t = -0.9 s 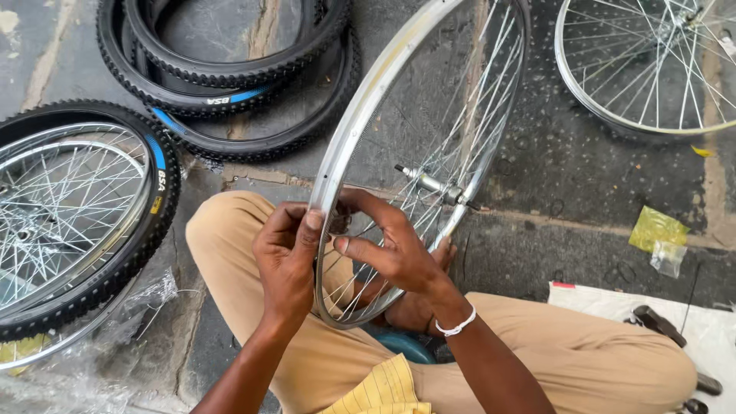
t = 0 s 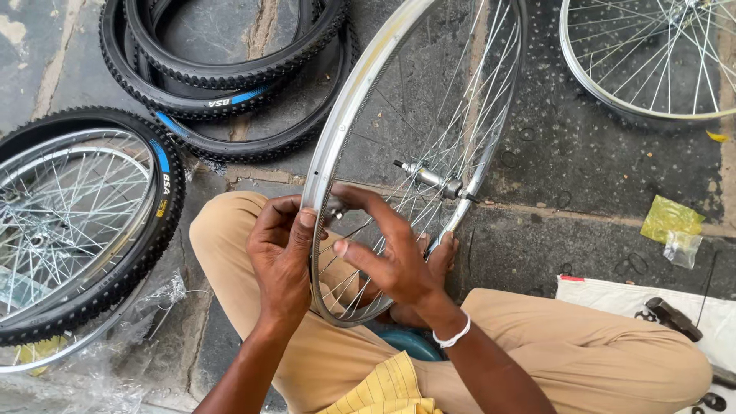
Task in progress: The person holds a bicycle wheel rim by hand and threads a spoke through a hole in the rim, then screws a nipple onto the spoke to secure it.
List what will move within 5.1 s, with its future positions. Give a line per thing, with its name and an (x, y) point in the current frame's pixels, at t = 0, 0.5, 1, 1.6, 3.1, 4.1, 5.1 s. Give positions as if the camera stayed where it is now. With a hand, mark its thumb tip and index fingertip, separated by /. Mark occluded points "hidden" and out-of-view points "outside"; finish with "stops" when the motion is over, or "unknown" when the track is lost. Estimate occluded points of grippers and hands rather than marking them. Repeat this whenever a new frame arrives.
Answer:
silver spoked bicycle wheel: (419, 155) (419, 158) (423, 157) (403, 158) (417, 150) stops
small round metal spoke wrench: (333, 213) (337, 215) (339, 214) (329, 210) (335, 217) (325, 193) (333, 195)
left hand: (309, 213)/(312, 206) (314, 213)/(326, 211) (318, 211)/(328, 211) (279, 181)/(301, 197) (311, 217)/(325, 224) (295, 199)/(302, 201) (306, 201)/(320, 205)
right hand: (345, 249)/(343, 200) (336, 234)/(343, 214) (334, 241)/(339, 218) (326, 229)/(330, 211) (337, 245)/(355, 205) (343, 227)/(328, 179) (328, 212)/(341, 184)

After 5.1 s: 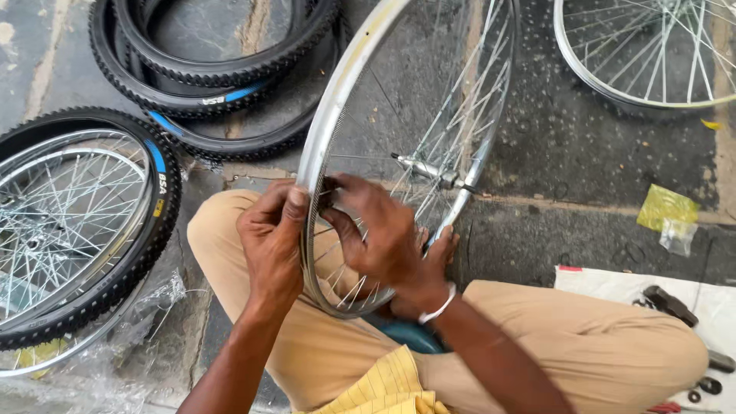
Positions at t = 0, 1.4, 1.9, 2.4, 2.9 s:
small round metal spoke wrench: (327, 193) (331, 206) (339, 199) (335, 201) (353, 178)
left hand: (300, 199)/(315, 204) (306, 199)/(326, 206) (311, 196)/(326, 203) (309, 204)/(320, 208) (303, 177)/(306, 214)
right hand: (323, 210)/(335, 182) (326, 241)/(332, 202) (345, 223)/(346, 200) (332, 207)/(341, 196) (347, 188)/(360, 164)

